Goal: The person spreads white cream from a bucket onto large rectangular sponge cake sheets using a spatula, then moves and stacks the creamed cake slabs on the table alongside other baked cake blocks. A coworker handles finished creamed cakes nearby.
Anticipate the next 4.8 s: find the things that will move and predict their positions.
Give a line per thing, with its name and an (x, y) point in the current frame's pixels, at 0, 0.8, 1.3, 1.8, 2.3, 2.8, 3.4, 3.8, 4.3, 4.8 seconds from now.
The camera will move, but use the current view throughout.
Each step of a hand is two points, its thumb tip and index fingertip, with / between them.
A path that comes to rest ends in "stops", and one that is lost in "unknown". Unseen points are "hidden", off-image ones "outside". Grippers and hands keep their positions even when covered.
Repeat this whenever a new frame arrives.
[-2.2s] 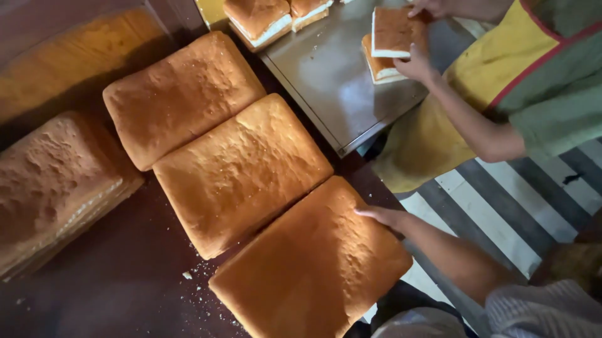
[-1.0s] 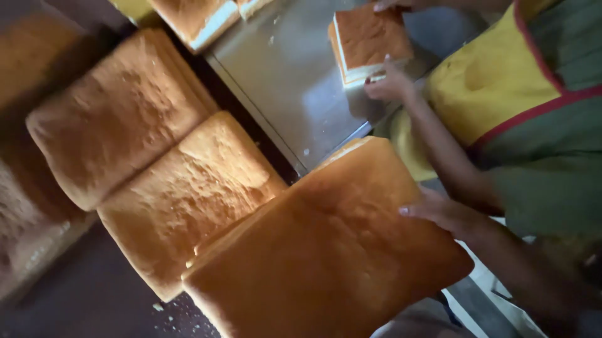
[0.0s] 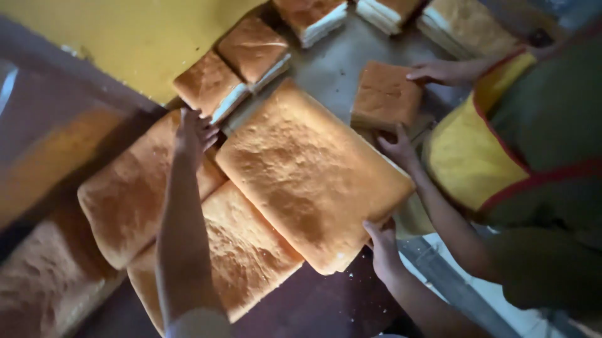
cream-filled sponge cake slab: (310, 176) (306, 163) (291, 157) (295, 160) (298, 156) (303, 157) (281, 167) stops
left hand: (188, 114)/(207, 119) (301, 235)/(302, 233) (298, 250)/(292, 239) (301, 258)/(294, 248) (309, 263)/(298, 256) (314, 257)/(318, 259) (308, 249)/(307, 246) outside outside outside
right hand: (366, 224)/(374, 211) (374, 208)/(367, 197) (383, 210)/(398, 192) (377, 187)/(397, 174) (384, 191)/(399, 183) (390, 184)/(401, 169) (387, 201)/(389, 185) (339, 331)/(326, 302) (331, 325)/(337, 295) (318, 313)/(333, 289)

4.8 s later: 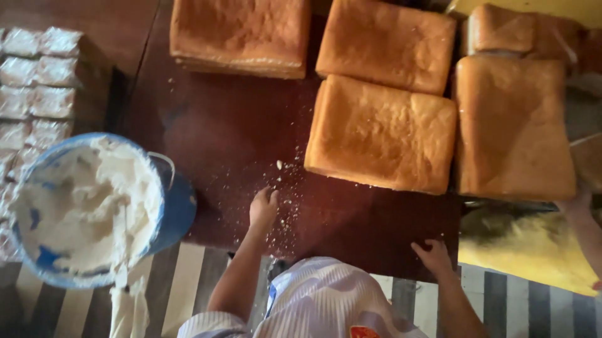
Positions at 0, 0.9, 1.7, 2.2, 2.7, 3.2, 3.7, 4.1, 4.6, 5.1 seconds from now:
stack of golden sponge cake sheets: (381, 134) (381, 130) (374, 128) (283, 127) (241, 126) (218, 117) stops
single sponge cake sheet: (387, 44) (387, 44) (387, 44) (387, 44) (387, 44) (387, 44) (387, 44) (387, 44) (404, 44) (372, 146)
left hand: (277, 191)/(269, 186) (327, 115)/(315, 122) (321, 116)/(309, 120) (223, 124)/(197, 121) (230, 159)/(219, 170) (216, 149)/(215, 158) (250, 145)/(221, 140) (336, 97)/(331, 68) (349, 49)/(353, 39) (321, 95)/(319, 92)
right hand: (412, 243)/(429, 241) (437, 134)/(447, 134) (428, 133)/(420, 137) (335, 141)/(334, 141) (297, 119)/(306, 118) (271, 117)/(280, 112) (365, 164)/(381, 148) (416, 136)/(439, 121) (466, 85)/(477, 69) (495, 142)/(500, 134)

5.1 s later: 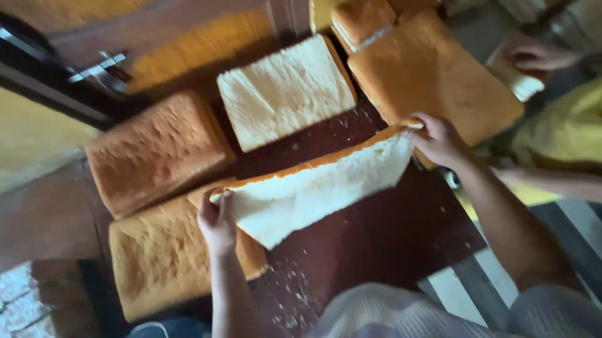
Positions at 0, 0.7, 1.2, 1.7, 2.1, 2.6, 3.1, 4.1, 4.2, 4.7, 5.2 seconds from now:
single sponge cake sheet: (315, 183) (360, 244) (363, 236) (385, 225) (394, 215) (392, 216) (391, 216) outside stops
left hand: (228, 193)/(227, 188) (322, 294)/(309, 288) outside outside outside outside outside outside outside outside outside
right hand: (403, 132)/(403, 121) (423, 241)/(428, 230) (430, 240)/(434, 227) (446, 229)/(456, 222) (451, 214)/(464, 214) (452, 211)/(468, 211) (445, 230)/(457, 228) outside outside outside outside

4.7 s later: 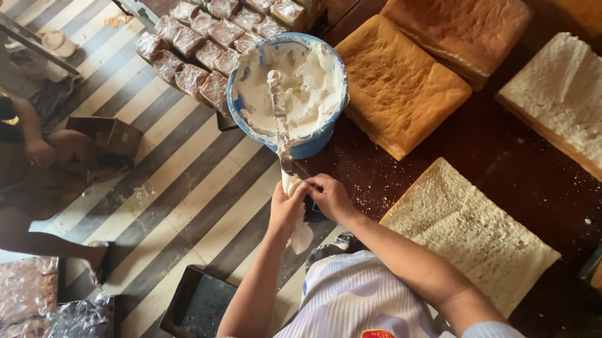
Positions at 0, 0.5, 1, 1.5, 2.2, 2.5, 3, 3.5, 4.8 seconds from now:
single sponge cake sheet: (470, 235) (470, 235) (470, 235) (470, 235) (465, 224) (470, 234) (470, 240) (468, 239) (461, 242)
long spatula with cloth-wrapped handle: (281, 131) (282, 125) (291, 129) (304, 125) (306, 125) (270, 113) (239, 95) (236, 110) (254, 113)
left hand: (304, 184)/(299, 183) (302, 191)/(298, 184) (298, 207)/(307, 206) (303, 206)/(309, 205) (302, 199)/(305, 187) (262, 170)/(255, 157) (204, 136)/(205, 124) (228, 129)/(222, 132) (253, 148)/(258, 144)
right hand: (305, 186)/(305, 184) (311, 192)/(304, 191) (307, 181)/(299, 182) (326, 176)/(321, 175) (426, 236)/(434, 223) (448, 267)/(454, 262) (495, 314)/(500, 323) (487, 310)/(493, 319) (476, 305)/(480, 303)

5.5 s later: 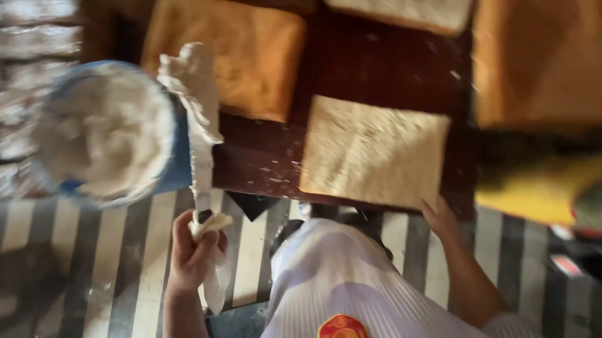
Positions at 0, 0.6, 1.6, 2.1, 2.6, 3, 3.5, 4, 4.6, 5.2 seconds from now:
single sponge cake sheet: (374, 153) (365, 151) (363, 153) (363, 155) stops
long spatula with cloth-wrapped handle: (200, 155) (333, 172) (363, 186) (402, 218) (334, 181) (388, 205) (326, 161) (376, 191) (288, 143) (339, 165)
left hand: (212, 235)/(205, 212) (307, 207)/(315, 194) (343, 218)/(342, 207) (362, 241)/(364, 227) (318, 217)/(316, 205) (355, 236)/(357, 225) (309, 200)/(311, 186) (337, 227)/(356, 207) (269, 184)/(278, 159) (300, 200)/(317, 179)
right hand: (419, 201)/(439, 195) (408, 211)/(423, 189) (412, 205)/(415, 195) (421, 212)/(417, 204) (416, 209)/(419, 199) (417, 211)/(419, 198) (416, 210)/(417, 200) stops

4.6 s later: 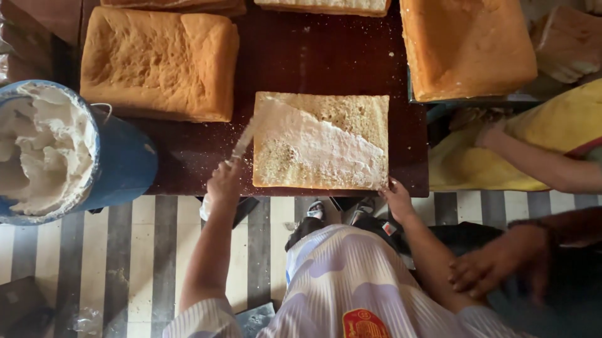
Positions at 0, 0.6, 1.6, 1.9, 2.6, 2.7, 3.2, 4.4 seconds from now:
long spatula with cloth-wrapped handle: (245, 141) (298, 154) (357, 191) (288, 162) (352, 181) (321, 177) (354, 172) (341, 152)
left hand: (231, 184)/(236, 158) (265, 195)/(278, 172) (322, 223)/(324, 211) (273, 205)/(274, 192) (320, 213)/(322, 201) (309, 203)/(310, 192) (333, 204)/(334, 192) (328, 191)/(326, 176)
right hand: (382, 185)/(381, 176) (380, 187)/(380, 177) (383, 189)/(383, 180) (383, 188)/(382, 180) (382, 187)/(380, 178) (382, 187)/(380, 178) (380, 189)/(380, 179) (374, 195)/(377, 176)

